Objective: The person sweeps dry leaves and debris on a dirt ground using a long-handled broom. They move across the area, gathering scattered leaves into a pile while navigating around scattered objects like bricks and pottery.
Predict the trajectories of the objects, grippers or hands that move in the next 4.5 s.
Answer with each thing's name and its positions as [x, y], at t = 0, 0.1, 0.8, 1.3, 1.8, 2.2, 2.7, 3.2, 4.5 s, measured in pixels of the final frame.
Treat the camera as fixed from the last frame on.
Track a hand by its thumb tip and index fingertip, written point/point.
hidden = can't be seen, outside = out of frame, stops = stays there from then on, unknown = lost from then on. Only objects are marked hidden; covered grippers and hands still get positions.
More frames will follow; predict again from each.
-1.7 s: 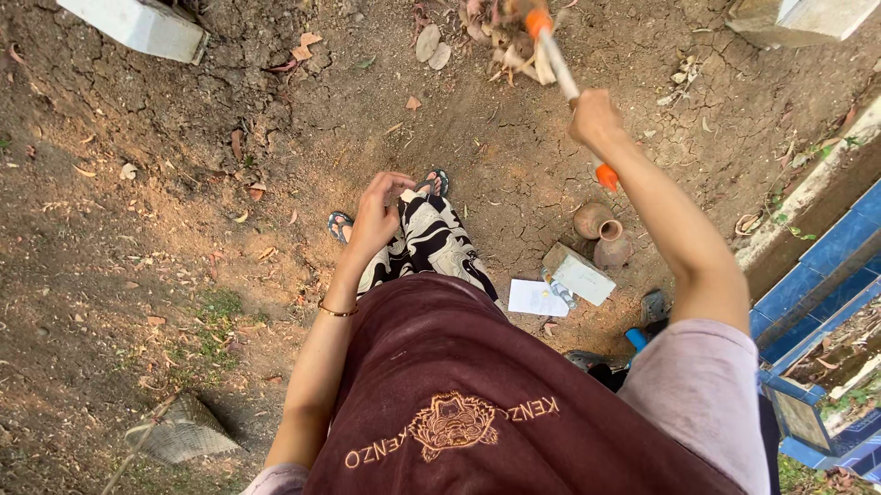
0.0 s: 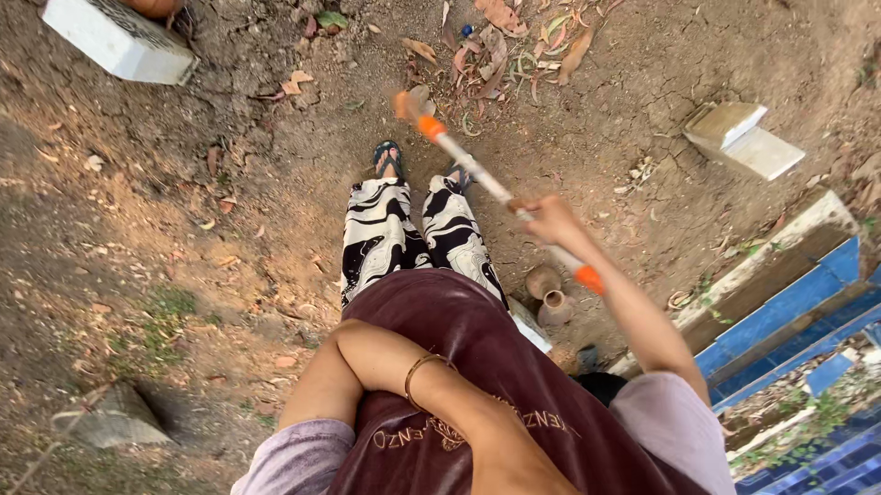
broom with white and orange handle: [471, 165] [462, 175] [612, 110] [502, 123] [603, 115] [487, 156] [609, 129] [578, 129] [654, 78]
right hand: [528, 227]/[517, 207] [510, 223]/[504, 209] [626, 188]/[629, 170] [546, 178]/[544, 160] [632, 192]/[633, 176] [533, 202]/[525, 189] [631, 210]/[634, 196] [610, 172]/[607, 166] [671, 139]/[670, 128]

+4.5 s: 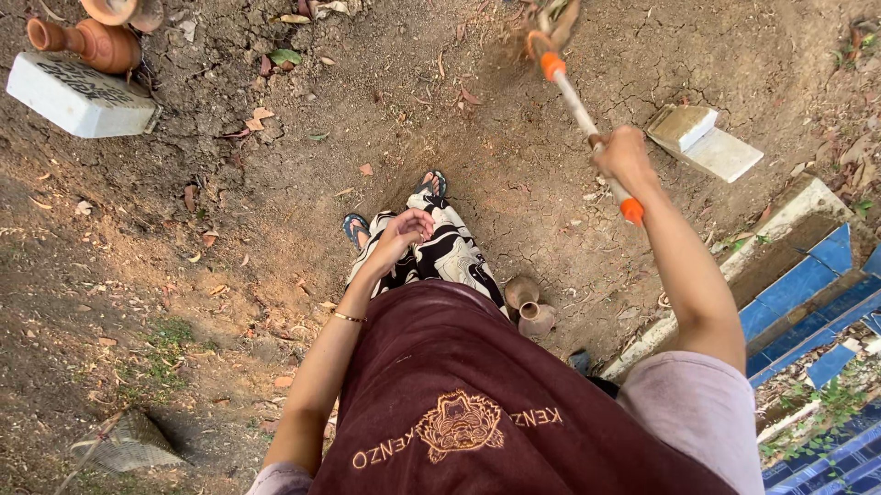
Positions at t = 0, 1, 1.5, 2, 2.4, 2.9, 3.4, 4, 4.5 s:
broom with white and orange handle: [574, 103] [537, 90] [540, 123] [581, 15] outside outside outside outside outside
left hand: [421, 238]/[431, 224] [419, 233]/[429, 218] [430, 176]/[442, 164] [414, 115]/[428, 100] [414, 95]/[428, 79] [451, 49]/[462, 27] [489, 36]/[501, 12] [496, 38]/[508, 13] [503, 27]/[515, 5]
right hand: [596, 162]/[597, 150] [566, 146]/[562, 130] [580, 188]/[583, 171] [594, 86]/[596, 72] [600, 82]/[602, 62] [584, 30]/[580, 16] outside outside [683, 1]/outside

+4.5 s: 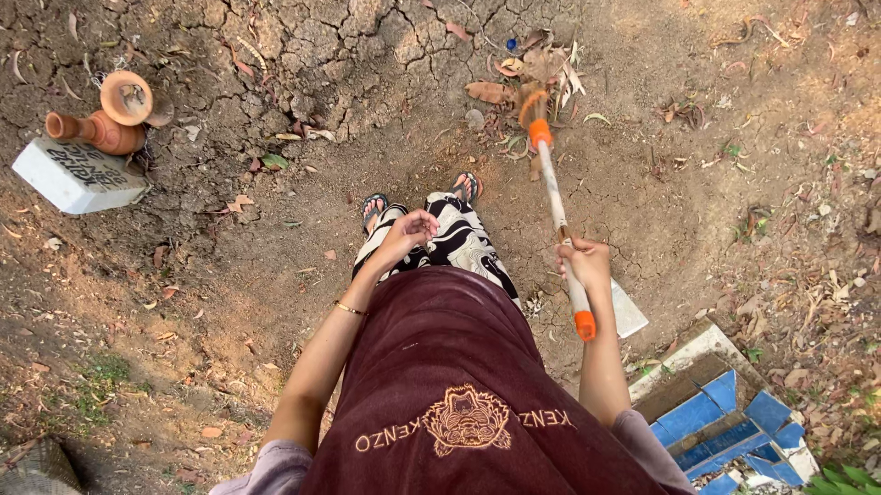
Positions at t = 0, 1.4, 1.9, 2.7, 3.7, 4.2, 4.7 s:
broom with white and orange handle: [552, 187] [535, 170] [500, 161] [475, 206] [595, 195] [637, 124] [573, 185]
left hand: [426, 238]/[436, 227] [433, 233]/[442, 221] [454, 230]/[464, 221] [461, 229]/[470, 219] [488, 226]/[502, 216] [483, 221]/[498, 212] [494, 223]/[508, 213]
right hand: [555, 246]/[556, 238] [552, 243]/[552, 235] [539, 226]/[537, 210] [522, 258]/[517, 242] [632, 261]/[627, 244] [646, 187]/[644, 175] [611, 239]/[604, 223]

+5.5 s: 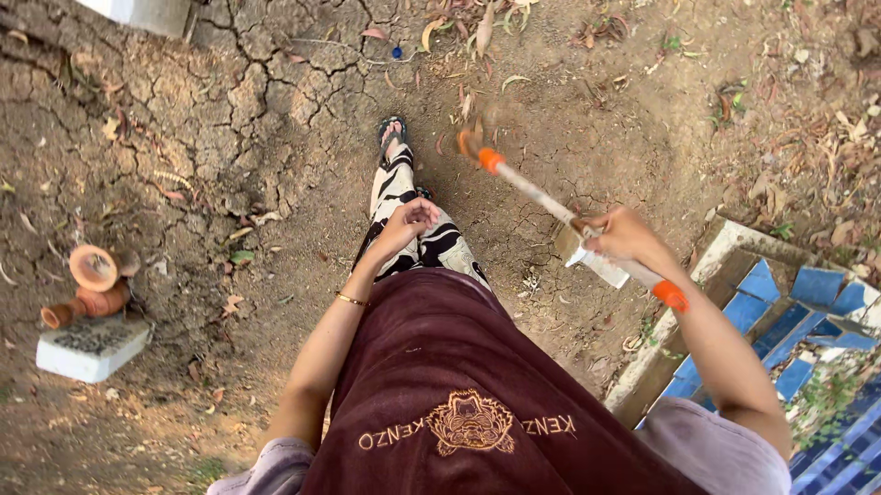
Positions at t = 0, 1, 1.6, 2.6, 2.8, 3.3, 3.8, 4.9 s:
broom with white and orange handle: [534, 193] [484, 121] [527, 20] outside outside outside outside outside
left hand: [426, 228]/[435, 217] [400, 144]/[413, 130] [382, 135]/[395, 119] [474, 88]/[478, 70] [475, 84]/[479, 67] [476, 83]/[480, 64] [488, 76]/[490, 60] [504, 87]/[510, 70]
right hand: [586, 246]/[579, 227] [527, 178]/[523, 161] [544, 100]/[546, 86] [633, 21]/[622, 2] outside [532, 4]/outside [552, 24]/[541, 12] [645, 10]/outside

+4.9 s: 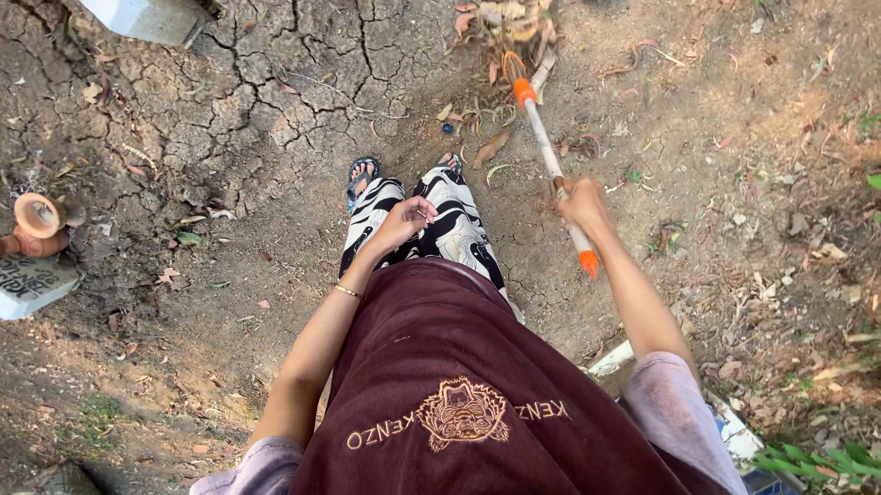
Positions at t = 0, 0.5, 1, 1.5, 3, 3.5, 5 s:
broom with white and orange handle: [541, 138] [506, 185] [591, 156] [504, 251] [559, 190] [604, 246] [608, 178]
left hand: [426, 227]/[434, 216] [443, 223]/[454, 214] [455, 221]/[465, 215] [473, 197]/[486, 198] [478, 151]/[489, 157] [501, 148]/[518, 157] [551, 152]/[568, 159]
right hand: [556, 205]/[556, 189] [531, 233]/[528, 218] [572, 237]/[573, 234] [479, 270]/[480, 272] [505, 235]/[504, 235] [557, 246]/[557, 249] [555, 244]/[558, 235]

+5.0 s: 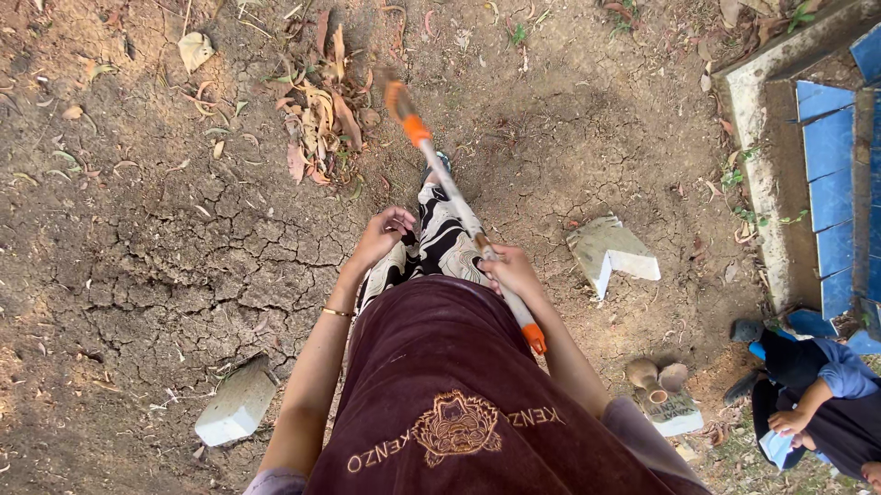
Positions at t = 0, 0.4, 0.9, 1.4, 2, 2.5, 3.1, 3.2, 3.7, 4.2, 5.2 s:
broom with white and orange handle: [446, 184] [465, 214] [433, 208] [414, 207] [452, 108] [362, 63] outside outside outside outside outside
left hand: [399, 236]/[411, 223] [384, 269]/[395, 258] [377, 282]/[389, 271] [373, 284]/[384, 275] [370, 245]/[375, 232] [386, 165]/[388, 145] [395, 117]/[398, 93] [393, 116]/[395, 96] [381, 37]/[385, 17] outside outside
right hand: [481, 267]/[479, 252] [456, 256]/[459, 254] [447, 279]/[448, 275] [417, 246]/[418, 247] [458, 164]/[462, 163] [411, 115]/[409, 114] [470, 37]/[472, 38] [449, 31]/[450, 33] outside outside outside

